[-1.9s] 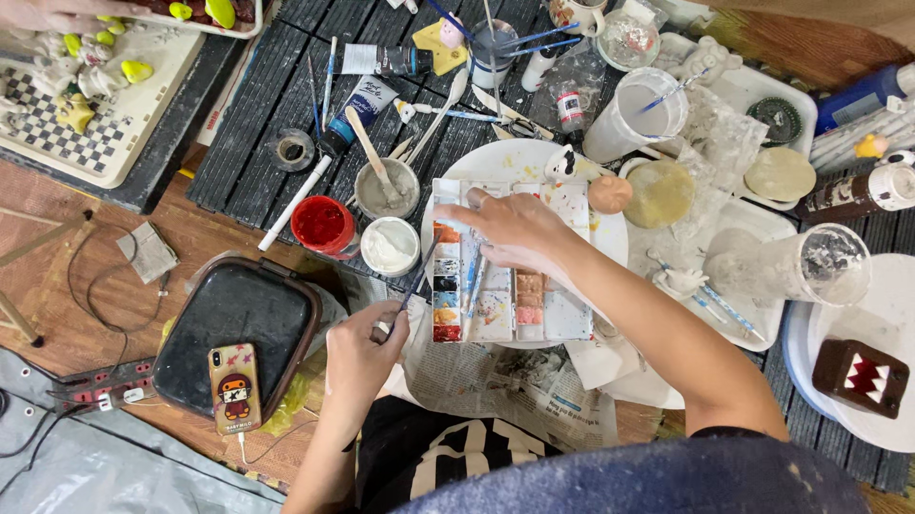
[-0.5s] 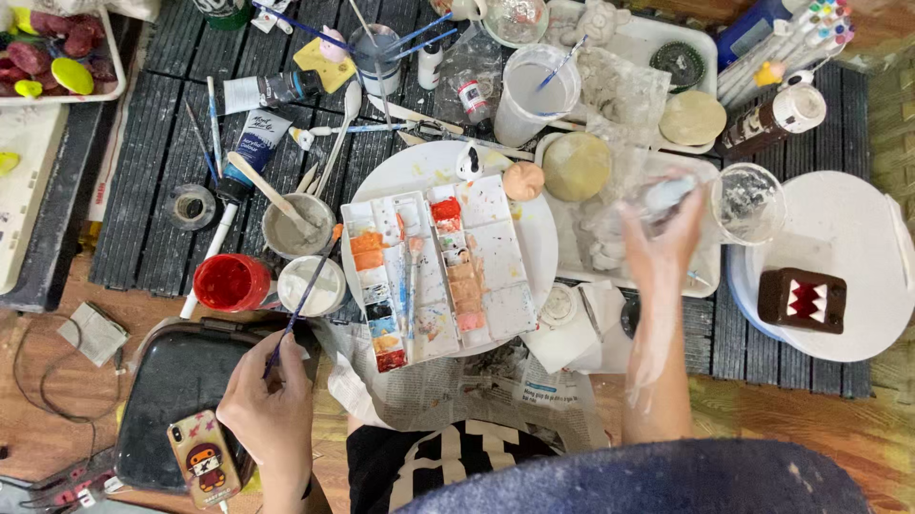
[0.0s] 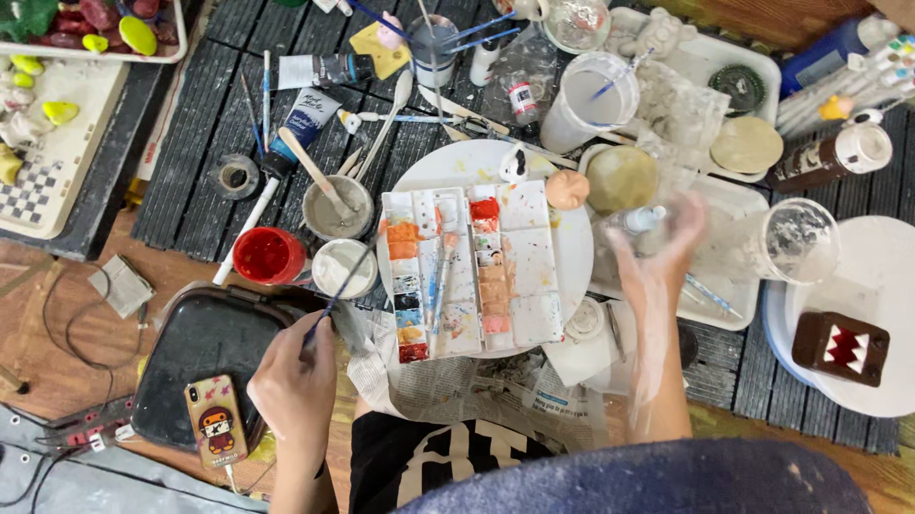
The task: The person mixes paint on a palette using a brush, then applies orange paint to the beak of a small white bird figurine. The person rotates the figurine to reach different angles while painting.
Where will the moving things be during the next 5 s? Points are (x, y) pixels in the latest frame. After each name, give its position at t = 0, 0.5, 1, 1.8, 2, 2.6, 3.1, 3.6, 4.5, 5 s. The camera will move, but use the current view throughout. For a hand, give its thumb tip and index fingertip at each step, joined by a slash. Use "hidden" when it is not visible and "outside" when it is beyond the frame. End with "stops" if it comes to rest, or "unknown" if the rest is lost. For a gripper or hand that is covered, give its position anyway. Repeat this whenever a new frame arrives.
dark blue paintbrush: (340, 290) (358, 301) (463, 241) (465, 215) (466, 209) (461, 249) (462, 240) (454, 248) (460, 226) (456, 288)
left hand: (323, 320)/(313, 315) (359, 316)/(345, 323) (385, 316)/(368, 308) (386, 308)/(379, 308) (385, 308)/(376, 307) (385, 308)/(375, 306) (386, 309)/(376, 307) stops
right hand: (619, 233)/(682, 200) (388, 298)/(376, 269) (444, 239)/(433, 237) (448, 214)/(441, 215) (452, 207)/(442, 212) (443, 247)/(438, 237) (441, 240)/(436, 235) (436, 239)/(431, 238) (442, 238)/(435, 232) (435, 279)/(428, 272)

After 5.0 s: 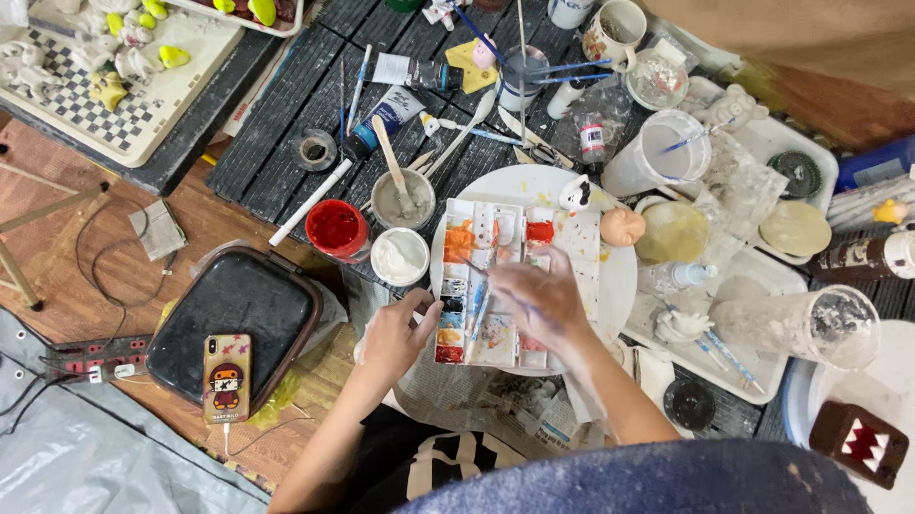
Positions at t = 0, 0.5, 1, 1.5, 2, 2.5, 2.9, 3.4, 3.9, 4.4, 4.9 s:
dark blue paintbrush: (512, 296) (524, 285) (505, 314) (502, 302) (525, 307) (519, 284) (523, 256) (531, 222) (530, 246) (506, 266) (523, 267)
right hand: (492, 283)/(489, 275) (492, 267)/(499, 262) (494, 300)/(485, 304) (495, 290)/(487, 283) (498, 290)/(502, 285) (491, 270)/(502, 266) (505, 247)/(507, 242) (502, 220)/(501, 225) (501, 242)/(495, 244) (489, 258)/(486, 249) (499, 263)/(503, 252)

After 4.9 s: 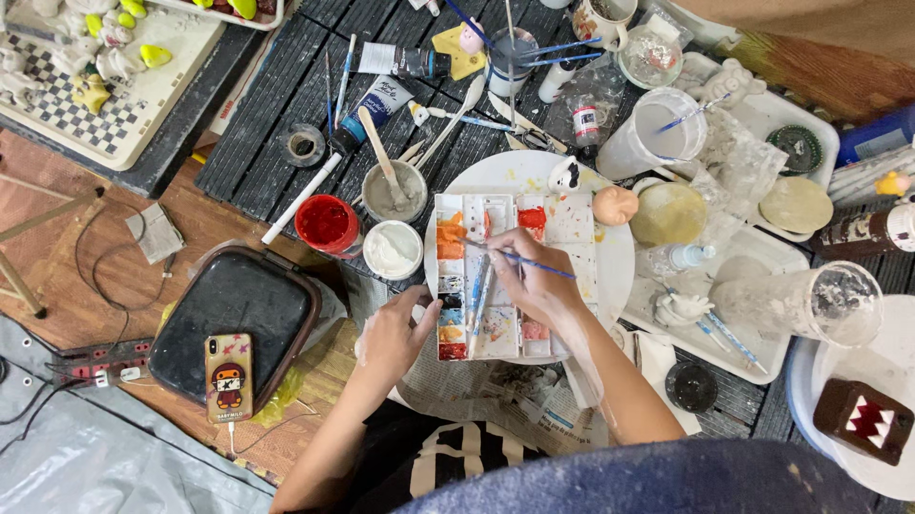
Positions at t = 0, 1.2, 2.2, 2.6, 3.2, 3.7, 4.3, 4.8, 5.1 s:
dark blue paintbrush: (518, 258) (531, 244) (505, 292) (495, 309) (473, 330) (425, 297) (418, 318) (425, 323) (429, 320)
light blue and white paintbrush: (476, 286) (476, 286) (476, 286) (476, 286) (476, 286) (476, 286) (493, 277) (531, 290) (513, 289)
left hand: (439, 305)/(429, 295) (437, 307)/(428, 296) (438, 307)/(428, 296) (439, 306)/(428, 296) (481, 347)/(471, 340) (426, 327)/(426, 321) (420, 336)/(420, 335) (426, 335)/(427, 342) (427, 334)/(427, 339)
right hand: (493, 255)/(497, 244) (502, 248)/(503, 245) (475, 273)/(486, 277) (470, 290)/(486, 291) (466, 335)/(480, 316) (507, 298)/(475, 285) (505, 296)/(486, 280) (512, 286)/(523, 283) (495, 293)/(507, 289)

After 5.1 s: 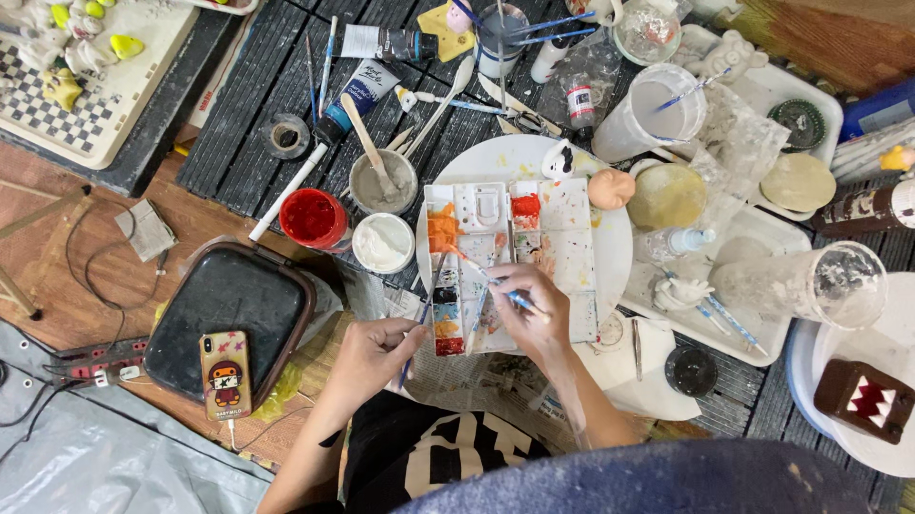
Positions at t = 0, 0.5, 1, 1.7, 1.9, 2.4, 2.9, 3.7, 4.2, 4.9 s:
dark blue paintbrush: (423, 317) (414, 318) (413, 314) (407, 311) (405, 310) (393, 317) (407, 304) (402, 308) (407, 310) (408, 302)
left hand: (421, 331)/(422, 336) (415, 328)/(423, 332) (410, 325)/(419, 333) (398, 326)/(409, 335) (395, 327)/(404, 335) (383, 336)/(383, 339) (405, 330)/(398, 327) (396, 336)/(388, 332) (397, 342)/(386, 340) (401, 327)/(393, 338)
right hand: (490, 287)/(502, 283) (485, 295)/(496, 293) (485, 297)/(495, 295) (483, 300)/(492, 301) (483, 299)/(493, 300) (484, 295)/(492, 300) (478, 302)/(489, 303) (485, 295)/(495, 298) (483, 298)/(493, 297) (487, 301)/(499, 308)

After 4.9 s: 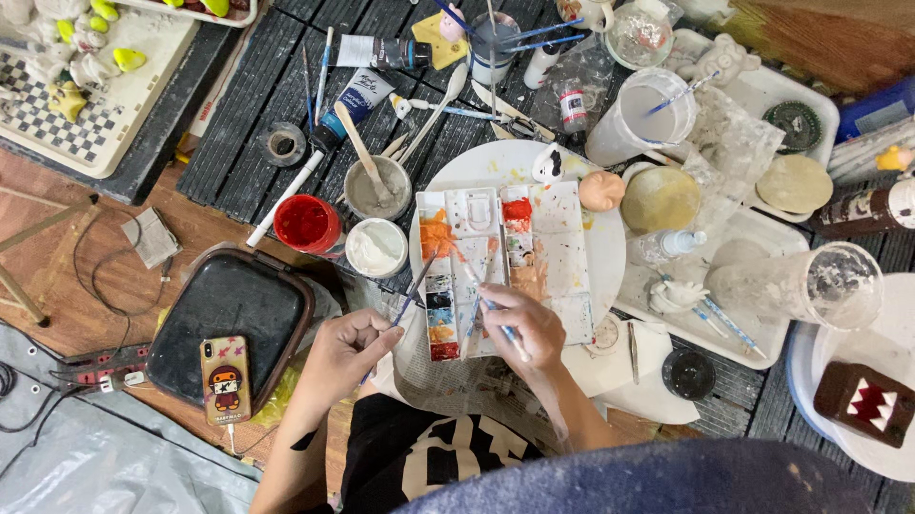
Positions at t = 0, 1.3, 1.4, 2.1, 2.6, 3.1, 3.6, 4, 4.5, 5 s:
dark blue paintbrush: (403, 307) (412, 313) (412, 313) (421, 311) (422, 314) (416, 312) (417, 307) (420, 314) stops
left hand: (397, 332)/(389, 343) (407, 340)/(395, 351) (410, 340)/(393, 352) (415, 343)/(399, 351) (416, 343)/(402, 354) (413, 340)/(403, 350) (408, 334)/(408, 346) (415, 343)/(405, 353) (411, 342)/(404, 355) (404, 339)/(408, 353)
right hand: (482, 306)/(494, 313) (480, 301)/(490, 308) (493, 298)/(501, 305) (488, 297)/(500, 305) (488, 308)/(496, 316) (477, 322)/(487, 324) (488, 313)/(500, 321) (475, 320)/(487, 322) (481, 332)/(494, 332) (487, 324)/(500, 326)

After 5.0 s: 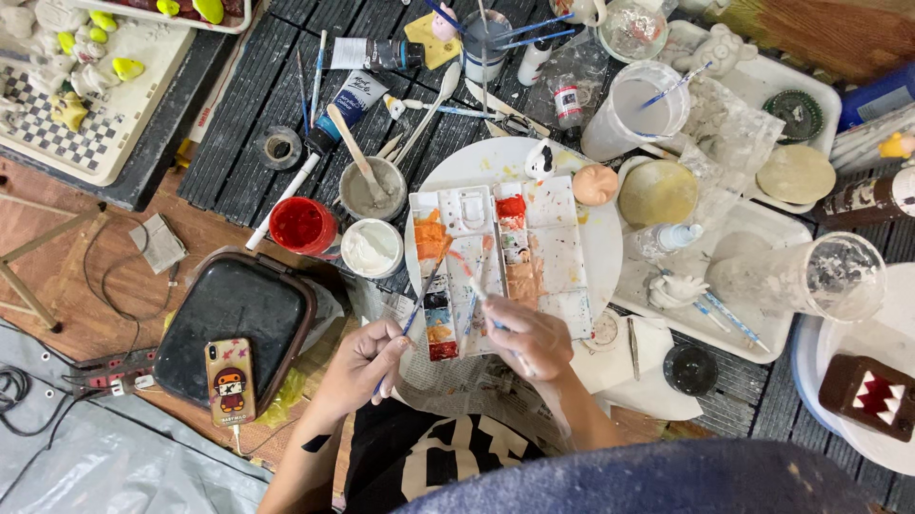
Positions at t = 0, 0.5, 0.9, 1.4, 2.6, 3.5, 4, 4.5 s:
dark blue paintbrush: (410, 320) (416, 317) (415, 321) (407, 324) (405, 321) (387, 323) (362, 285) (403, 284)
light blue and white paintbrush: (490, 314) (493, 313) (507, 313) (501, 315) (515, 297) (529, 296) (557, 280) (492, 301)
left hand: (399, 340)/(404, 354) (405, 338)/(404, 353) (406, 345)/(399, 360) (398, 338)/(401, 357) (388, 332)/(395, 365) (377, 329)/(394, 360) (368, 320)/(381, 333) (422, 307)/(412, 312)
right hand: (482, 325)/(494, 326) (482, 318)/(494, 323) (495, 317)/(509, 326) (488, 315)/(506, 326) (506, 303)/(520, 314) (522, 293)/(532, 296) (560, 280)/(573, 281) (491, 311)/(500, 307)

